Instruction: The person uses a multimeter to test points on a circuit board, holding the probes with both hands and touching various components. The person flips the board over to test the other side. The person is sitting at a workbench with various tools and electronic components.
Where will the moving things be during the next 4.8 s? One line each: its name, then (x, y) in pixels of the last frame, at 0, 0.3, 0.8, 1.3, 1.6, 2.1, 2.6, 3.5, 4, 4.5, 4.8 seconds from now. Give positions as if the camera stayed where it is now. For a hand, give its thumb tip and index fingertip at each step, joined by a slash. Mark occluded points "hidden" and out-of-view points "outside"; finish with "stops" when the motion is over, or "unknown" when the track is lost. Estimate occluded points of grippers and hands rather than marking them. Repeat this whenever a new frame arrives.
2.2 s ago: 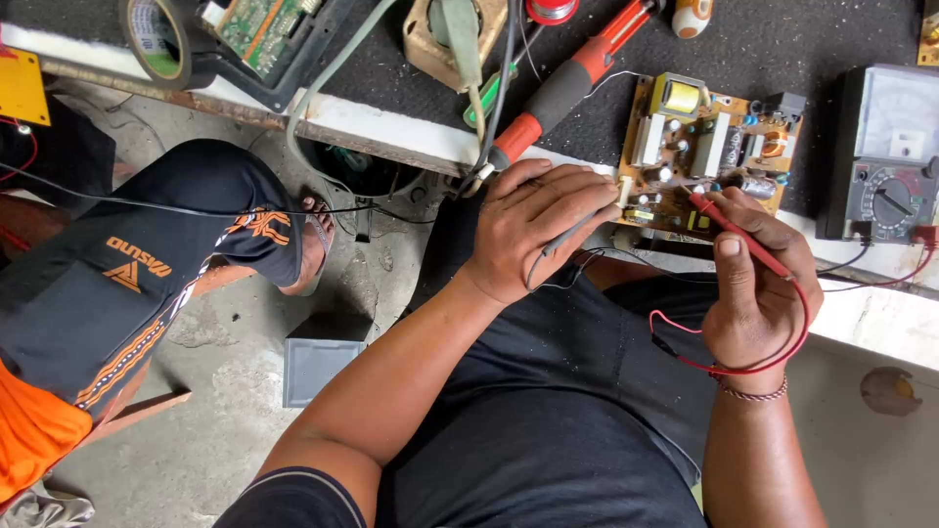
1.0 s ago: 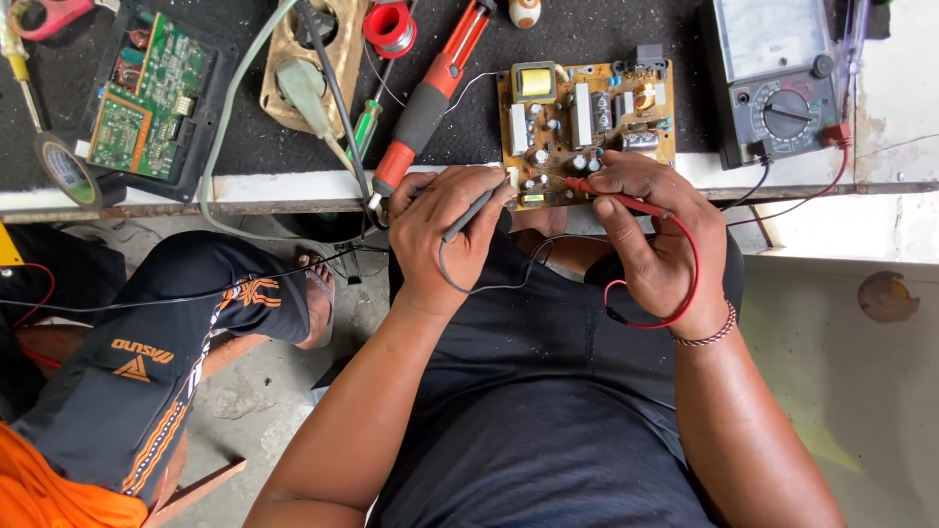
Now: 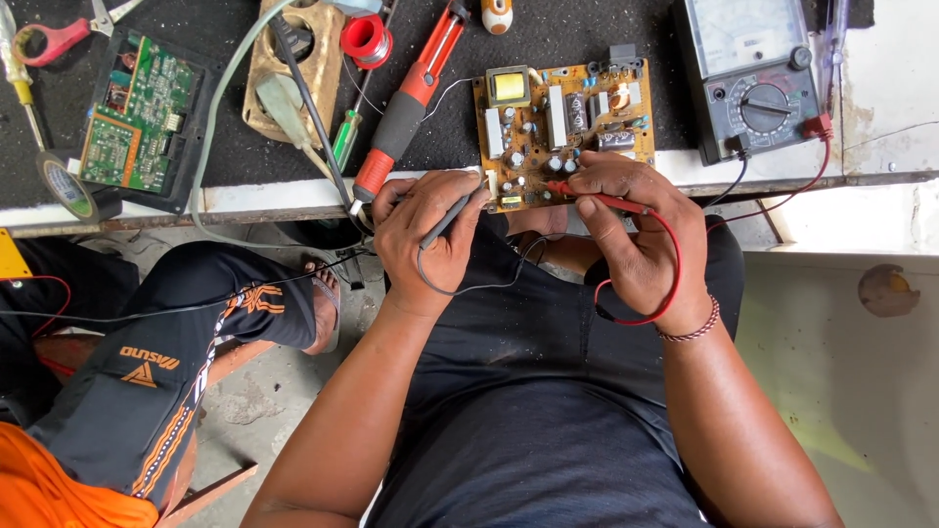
red multimeter probe: (600, 198) (612, 197) (604, 200) (594, 207) (604, 204) (596, 205) (599, 207) (637, 210) (646, 189) (634, 173) (627, 158)
right hand: (585, 198)/(575, 188) (593, 192)/(582, 186) (586, 197)/(576, 192) (578, 205)/(565, 195) (588, 200)/(577, 194) (581, 204)/(573, 193) (585, 206)/(573, 193) (614, 207)/(605, 192) (626, 194)/(619, 181) (614, 168)/(601, 152) (606, 157)/(600, 145)

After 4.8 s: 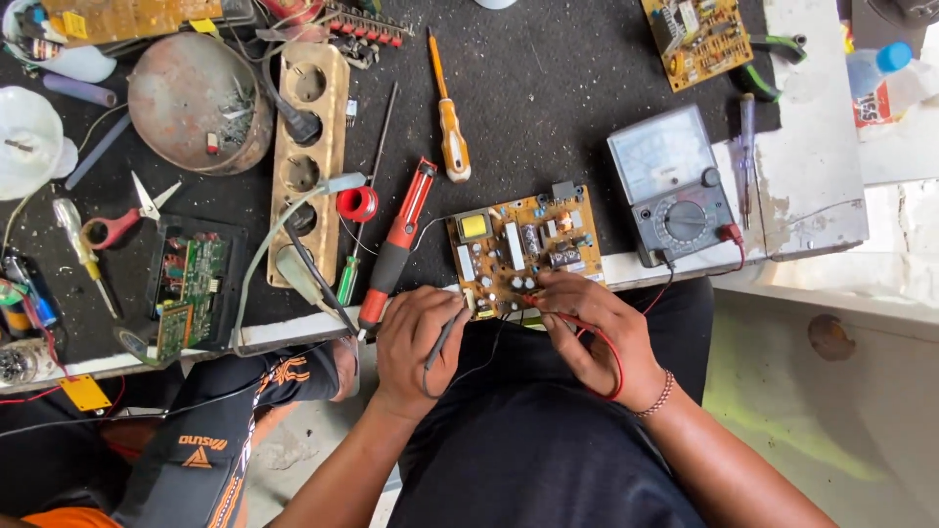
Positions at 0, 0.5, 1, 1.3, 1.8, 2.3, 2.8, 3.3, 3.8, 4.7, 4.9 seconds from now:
red multimeter probe: (558, 312) (565, 294) (563, 285) (558, 307) (578, 309) (528, 299) (502, 288) (498, 279) (501, 278) (509, 287) (510, 287)
right hand: (542, 311)/(536, 304) (547, 300)/(540, 292) (557, 299)/(546, 289) (555, 319)/(540, 301) (574, 317)/(557, 301) (529, 318)/(514, 301) (503, 306)/(488, 288) (505, 302)/(492, 287) (509, 296)/(497, 284) (511, 303)/(497, 293) (510, 303)/(496, 293)

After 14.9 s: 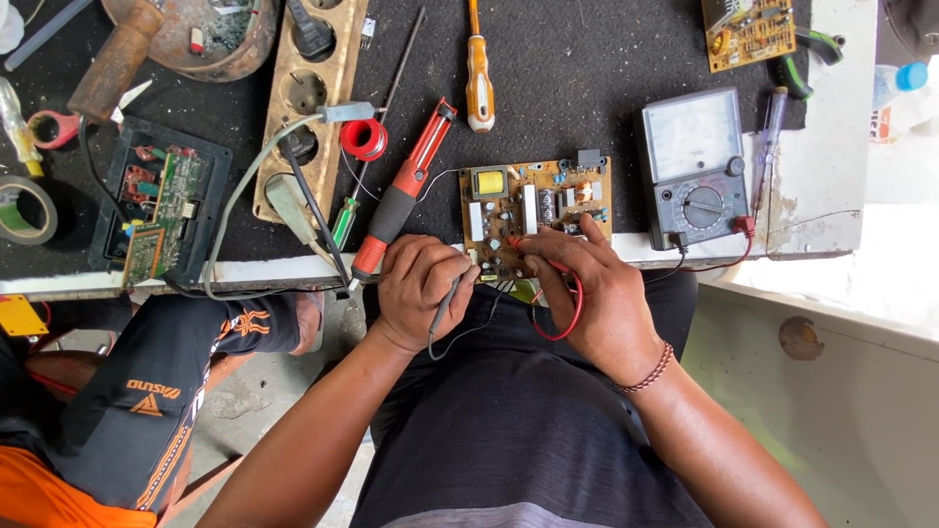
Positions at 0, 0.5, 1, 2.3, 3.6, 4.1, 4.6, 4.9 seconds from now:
red multimeter probe: (538, 255) (543, 257) (601, 249) (582, 241) (580, 239) (582, 238) (587, 237) (614, 233)
black multimeter probe: (445, 302) (444, 302) (446, 303) (446, 296) (496, 249) (463, 256) (461, 261) (489, 266)
left hand: (474, 269)/(469, 264) (474, 269)/(470, 262) (476, 270)/(470, 262) (480, 275)/(475, 265) (542, 237)/(545, 184) (484, 243)/(489, 181) (479, 242)/(498, 192) (514, 247)/(525, 197)
right hand: (531, 258)/(521, 244) (532, 257)/(522, 243) (574, 290)/(578, 263) (553, 278)/(557, 249) (550, 281)/(555, 248) (550, 280)/(555, 247) (551, 287)/(562, 246) (571, 290)/(587, 247)

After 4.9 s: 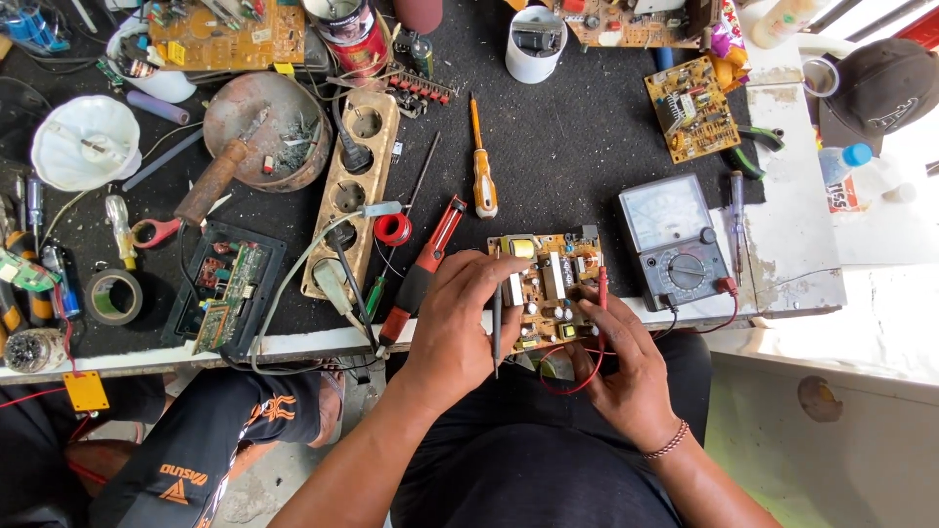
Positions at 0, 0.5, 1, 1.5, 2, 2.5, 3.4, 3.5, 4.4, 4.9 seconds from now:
brown power supply circuit board: (547, 289) (547, 288) (541, 292) (543, 289) (544, 289) (547, 289) (561, 287) (558, 289) (565, 307) (578, 307)
red multimeter probe: (603, 292) (598, 293) (583, 293) (585, 296) (597, 297) (635, 288) (658, 294) (656, 299) (662, 325) (678, 331)
black multimeter probe: (497, 323) (488, 313) (473, 317) (472, 323) (474, 325) (464, 321) (460, 327) (456, 326) (452, 330) (462, 319)
left hand: (518, 307)/(522, 264) (508, 305)/(513, 263) (491, 306)/(492, 262) (493, 311)/(493, 271) (493, 307)/(496, 275) (493, 304)/(483, 272) (492, 314)/(483, 286) (488, 315)/(480, 285) (486, 318)/(474, 286) (497, 310)/(489, 270)
right hand: (572, 345)/(581, 305) (567, 343)/(576, 305) (558, 344)/(564, 309) (559, 341)/(565, 308) (563, 342)/(575, 307) (591, 335)/(620, 291) (618, 353)/(653, 302) (615, 361)/(648, 310) (624, 391)/(662, 339) (629, 397)/(676, 346)

